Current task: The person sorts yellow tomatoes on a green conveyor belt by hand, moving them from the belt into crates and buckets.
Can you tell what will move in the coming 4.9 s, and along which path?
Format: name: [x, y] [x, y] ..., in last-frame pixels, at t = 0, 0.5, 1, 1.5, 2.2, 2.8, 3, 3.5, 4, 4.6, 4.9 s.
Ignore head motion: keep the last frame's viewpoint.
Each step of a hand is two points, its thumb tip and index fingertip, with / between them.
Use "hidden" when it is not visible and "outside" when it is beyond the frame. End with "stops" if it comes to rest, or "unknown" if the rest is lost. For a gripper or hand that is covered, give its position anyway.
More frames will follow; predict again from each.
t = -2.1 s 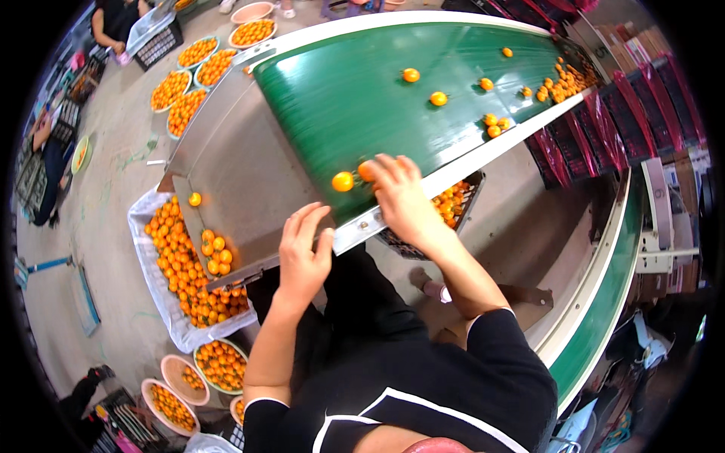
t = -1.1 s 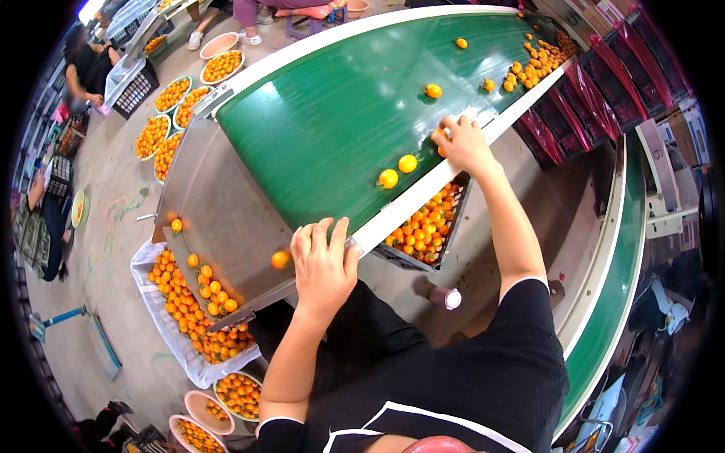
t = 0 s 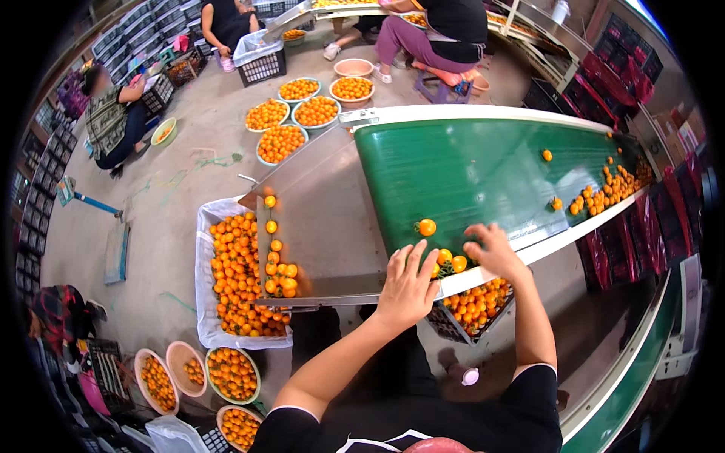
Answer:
yellow tomato: hidden hidden hidden hidden hidden hidden [560, 207] [547, 223] hidden hidden hidden
left hand: [437, 285]/[435, 252] [433, 279]/[428, 241] [424, 278]/[423, 248] [422, 281]/[423, 253] stops
right hand: [467, 249]/[469, 232] [405, 247]/[395, 233] [449, 244]/[453, 232] [457, 248]/[457, 239] [534, 203]/[544, 196] [558, 212]/[564, 207] [556, 212]/[560, 207] [541, 232]/[544, 211] [521, 284]/[525, 273] [498, 227]/[512, 211] [454, 172]/[459, 148]

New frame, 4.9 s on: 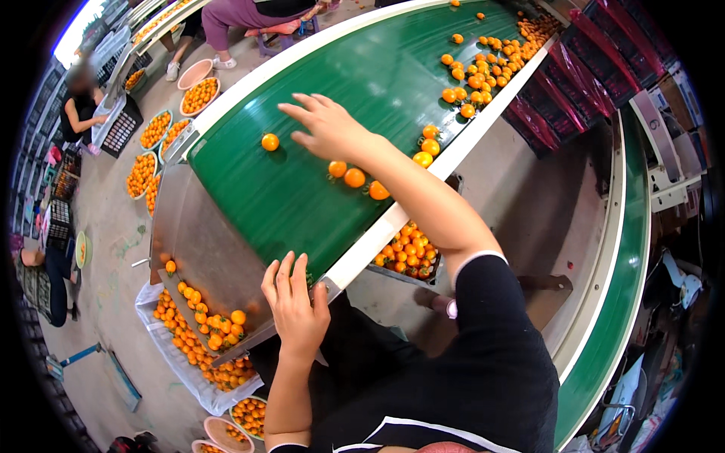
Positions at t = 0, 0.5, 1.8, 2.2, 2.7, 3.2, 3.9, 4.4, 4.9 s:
right hand: [295, 135]/[288, 105] [402, 103]/[401, 88] [438, 111]/[431, 96] [424, 126]/[427, 107] [352, 137]/[350, 125] [411, 101]/[414, 85] [490, 168]/[489, 164] [466, 96]/[477, 82] [436, 122]/[439, 113]

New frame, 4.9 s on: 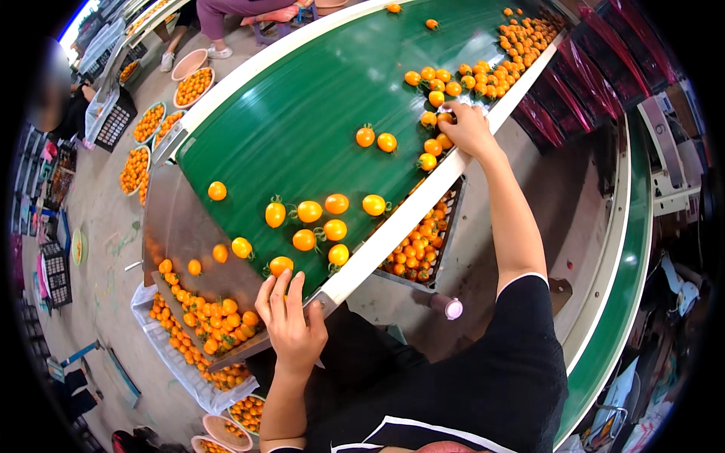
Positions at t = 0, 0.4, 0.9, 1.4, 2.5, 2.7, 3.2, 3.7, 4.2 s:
yellow tomato: [445, 119] [503, 157] hidden hidden hidden hidden hidden hidden hidden
orange-yellow tomato: hidden hidden hidden [425, 120] [361, 163] [366, 168] [395, 217] hidden hidden
right hand: [441, 120]/[445, 109] [498, 158]/[503, 147] [396, 110]/[399, 83] [431, 90]/[432, 77] [354, 172]/[352, 150] [371, 150]/[352, 151] [404, 201]/[373, 203] [446, 203]/[444, 183] [357, 231]/[345, 199]

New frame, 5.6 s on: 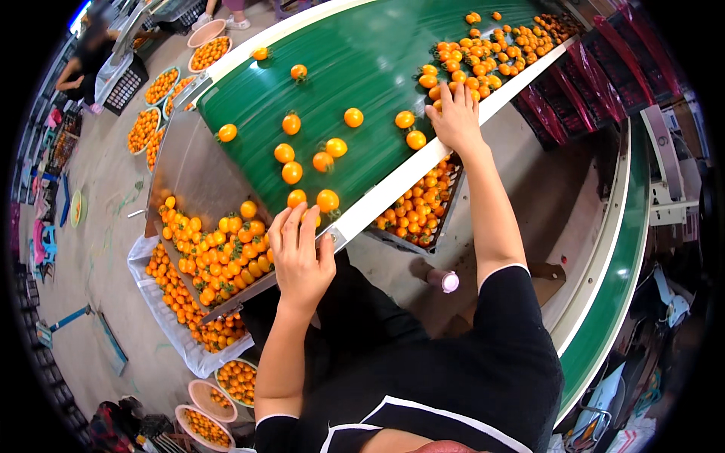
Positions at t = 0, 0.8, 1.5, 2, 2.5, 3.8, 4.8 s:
orange-yellow tomato: hidden hidden hidden [423, 110] [441, 181] hidden hidden
left hand: [322, 235]/[315, 210] [318, 241]/[312, 214] [321, 238]/[314, 213] [321, 236]/[313, 210] [326, 235]/[319, 209] [279, 241]/[275, 222] [216, 245]/[203, 233]
right hand: [428, 106]/[445, 81] [398, 76]/[400, 60] [458, 107]/[460, 95] [426, 115]/[421, 102] [455, 183]/[453, 173] [321, 172]/[300, 158] [340, 211]/[325, 181]

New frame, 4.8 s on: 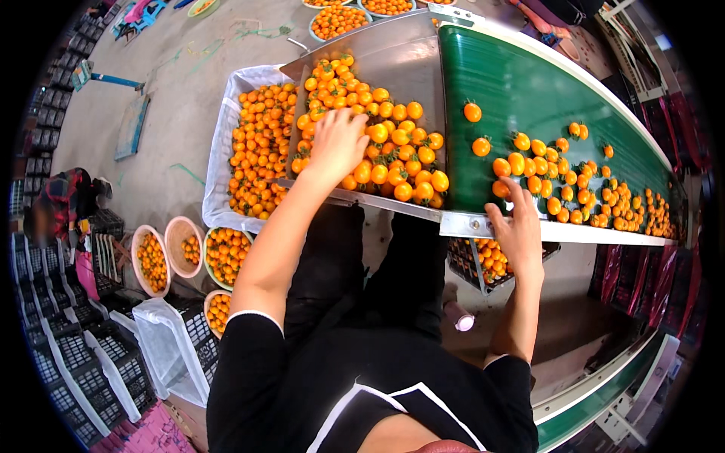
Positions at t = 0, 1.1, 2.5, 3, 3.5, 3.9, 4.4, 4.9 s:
left hand: [365, 135]/[363, 116] [306, 124]/[298, 113] [280, 143]/[282, 136] [404, 187]/[406, 175] [371, 160]/[373, 153] [299, 159]/[292, 163] [296, 147]/[289, 152] [265, 151]/[262, 142]
right hand: [493, 210]/[503, 181] [415, 125]/[410, 104] [521, 206]/[529, 185] [523, 208]/[534, 188] [528, 207]/[541, 188] [530, 210]/[544, 190] [531, 206]/[544, 188] [540, 202]/[550, 186]

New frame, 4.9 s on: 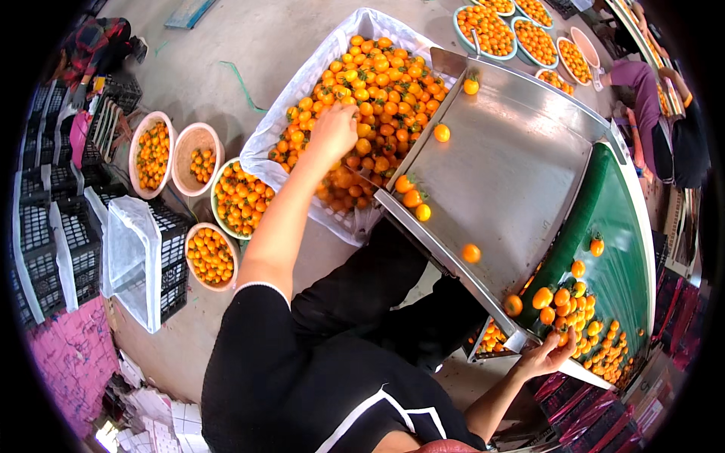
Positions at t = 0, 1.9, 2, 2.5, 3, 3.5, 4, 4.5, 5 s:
yellow tomato with green stem: hidden hidden hidden hidden [392, 287] [380, 304] [334, 223] hidden hidden
left hand: [357, 122]/[358, 108] [314, 172]/[325, 154] [304, 165]/[309, 148] [352, 226]/[358, 212] [365, 286]/[375, 273] [369, 318]/[374, 292] [340, 240]/[338, 208] [466, 271]/[472, 261] [478, 218]/[485, 197]
right hand: [558, 336]/[572, 330] [561, 336]/[572, 327] [561, 335]/[573, 327] [558, 345]/[572, 337] [388, 301]/[396, 274] [379, 314]/[382, 288] [422, 337]/[428, 319] [550, 354]/[556, 347] [556, 346]/[566, 339]

